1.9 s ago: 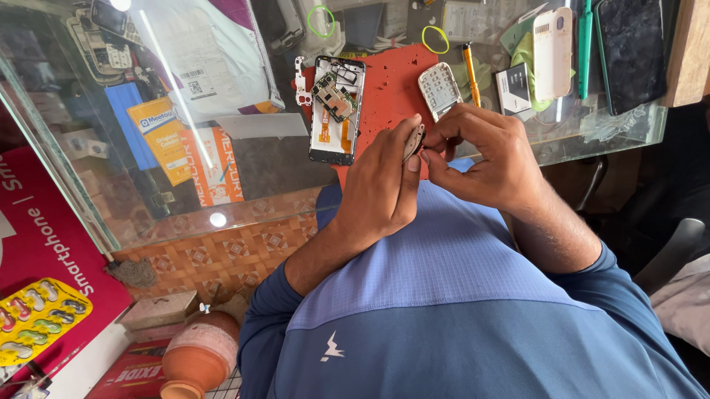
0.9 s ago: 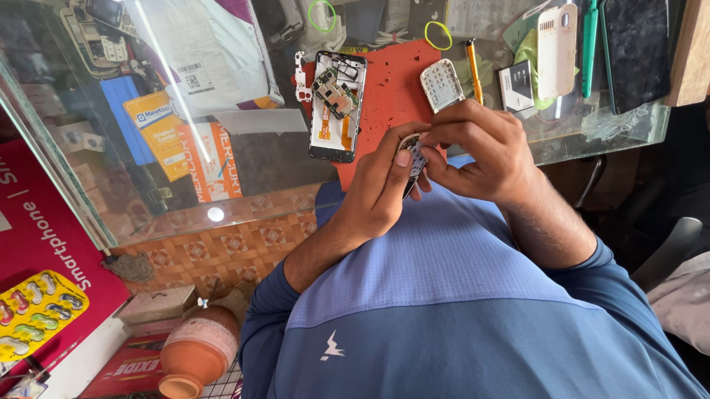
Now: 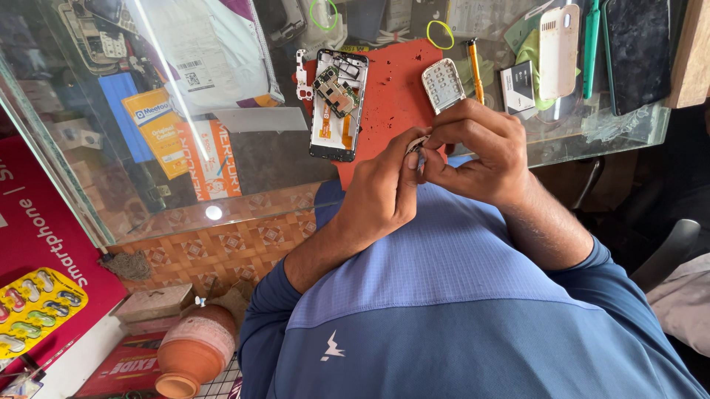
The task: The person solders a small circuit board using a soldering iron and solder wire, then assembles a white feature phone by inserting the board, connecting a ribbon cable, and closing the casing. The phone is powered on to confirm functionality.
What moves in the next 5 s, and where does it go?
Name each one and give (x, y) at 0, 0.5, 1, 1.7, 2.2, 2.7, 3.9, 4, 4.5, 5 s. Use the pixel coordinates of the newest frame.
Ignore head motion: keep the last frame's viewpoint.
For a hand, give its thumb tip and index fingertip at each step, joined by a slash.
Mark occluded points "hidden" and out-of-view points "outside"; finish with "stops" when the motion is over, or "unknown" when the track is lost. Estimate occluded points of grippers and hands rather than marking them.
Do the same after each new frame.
feature phone body with circuit board and screen: (417, 153) (429, 156) (427, 158) (420, 165) (420, 156) (420, 147) (404, 121) (413, 132) (423, 145) (418, 146)
left hand: (416, 154)/(425, 130) (424, 164)/(434, 138) (426, 164)/(431, 137) (416, 154)/(435, 137) (419, 151)/(430, 128) (419, 151)/(427, 133) (402, 119)/(387, 67) (410, 137)/(396, 77) (419, 159)/(423, 101) (414, 158)/(417, 103)
right hand: (424, 144)/(436, 139) (433, 165)/(434, 137) (434, 153)/(444, 144) (441, 154)/(435, 128) (432, 148)/(434, 129) (445, 133)/(440, 101) (419, 139)/(431, 116) (413, 137)/(450, 88) (441, 123)/(445, 110) (438, 106)/(440, 109)

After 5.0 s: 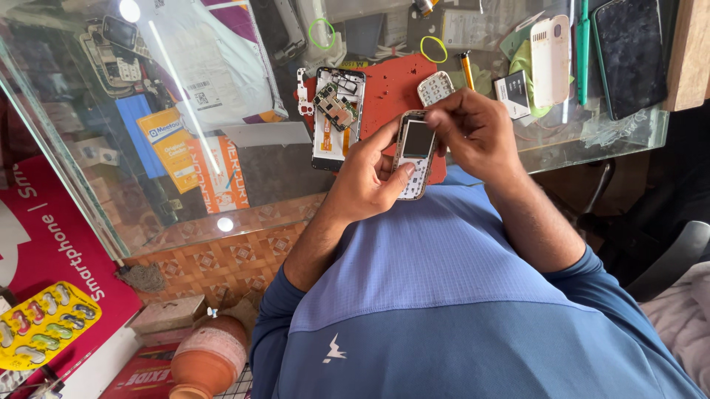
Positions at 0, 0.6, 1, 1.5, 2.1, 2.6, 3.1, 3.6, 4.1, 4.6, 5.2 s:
feature phone body with circuit board and screen: (414, 155) (410, 147) (409, 145) (412, 143) (416, 151) (413, 156) (411, 157) (405, 143) (403, 143) (392, 142) (388, 134)
left hand: (410, 167)/(411, 114) (409, 160)/(401, 102) (408, 158)/(399, 102) (409, 159)/(401, 102) (407, 148)/(413, 133) (401, 146)/(408, 132) (411, 147)/(409, 133) (394, 132)/(398, 119) (411, 137)/(405, 119) (396, 126)/(395, 113) (389, 126)/(396, 100)
right hand: (431, 116)/(434, 119) (411, 151)/(426, 107) (416, 150)/(429, 112) (418, 157)/(440, 135) (424, 142)/(432, 133) (424, 154)/(424, 127) (425, 150)/(430, 145) (419, 137)/(413, 122) (421, 142)/(420, 128) (410, 151)/(411, 118) (406, 182)/(412, 142)

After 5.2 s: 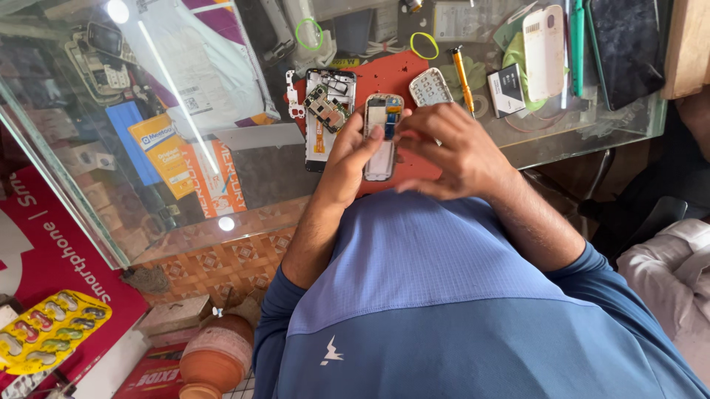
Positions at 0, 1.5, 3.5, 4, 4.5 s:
feature phone body with circuit board and screen: (380, 136) (401, 134) (409, 137) (409, 129) (409, 130)
long green plastic tool: (577, 45) (451, 117) (569, 54) stops
left hand: (381, 128)/(387, 101) (398, 155)/(385, 129) (401, 149)/(388, 139) stops
right hand: (400, 185)/(405, 144) (472, 137)/(475, 124) unknown

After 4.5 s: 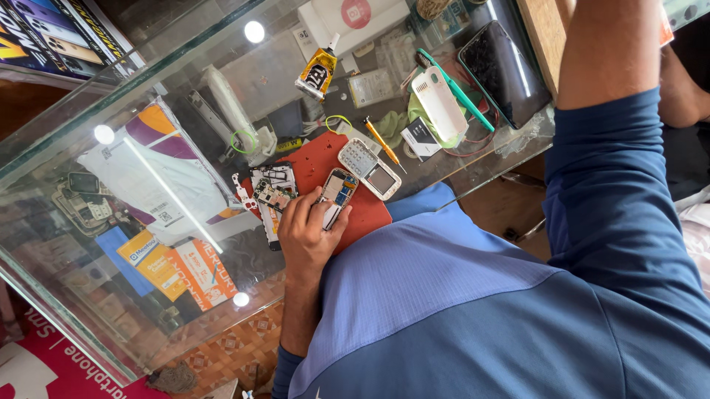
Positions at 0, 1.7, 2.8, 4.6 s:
feature phone body with circuit board and screen: (335, 198) (290, 249) hidden hidden
left hand: (344, 207)/(327, 203) (248, 293)/(232, 286) (90, 392)/(90, 390) outside
right hand: (529, 1)/outside (441, 160)/(439, 159) (74, 311)/(81, 296) outside

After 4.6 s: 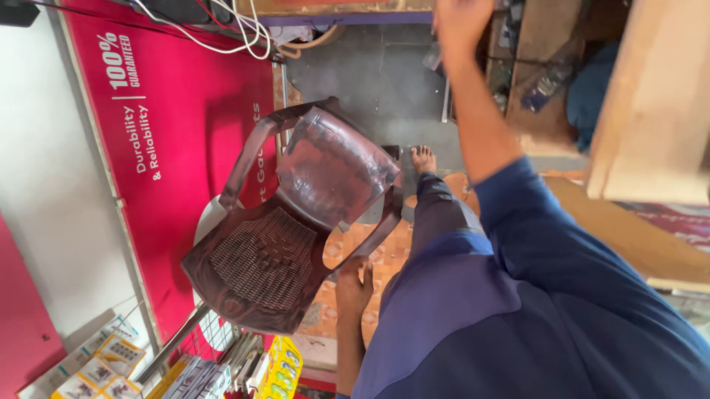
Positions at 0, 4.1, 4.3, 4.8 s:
left hand: (370, 262)/(366, 257) outside outside outside

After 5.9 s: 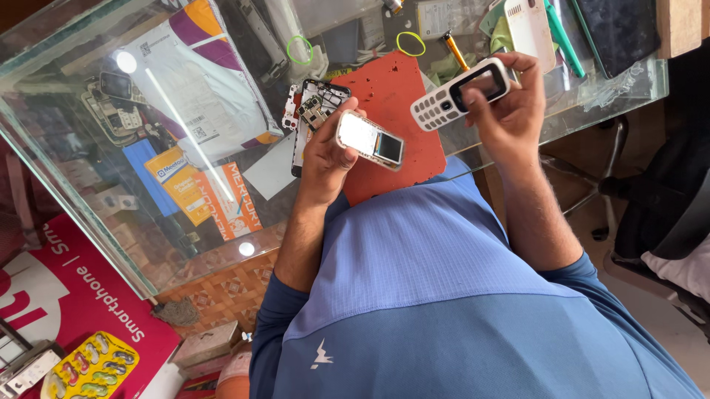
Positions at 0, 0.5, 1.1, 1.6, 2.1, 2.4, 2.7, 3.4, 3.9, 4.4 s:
feature phone body with circuit board and screen: (371, 141) (375, 129) (373, 145) (391, 144) (405, 138) (407, 140) (386, 140) (361, 141) (374, 141) (377, 144)
white phone front cover with keypad: (460, 94) (460, 104) (428, 133) (428, 133) hidden hidden hidden (439, 140) (396, 143) (382, 145)
left hand: (354, 155)/(349, 103) (366, 156)/(354, 121) (379, 152)/(376, 123) (393, 156)/(393, 127) (412, 147)/(419, 120) (419, 146)/(426, 122) (393, 150)/(395, 125) (322, 136)/(363, 114) (365, 131)/(390, 119) (363, 134)/(390, 113)
right hand: (471, 89)/(498, 59) (491, 83)/(493, 50) (406, 141)/(429, 74) (395, 145)/(430, 64) (422, 175)/(422, 114) (425, 190)/(421, 131) (417, 167)/(419, 122) (437, 183)/(434, 96) (391, 194)/(403, 97) (378, 193)/(390, 107)

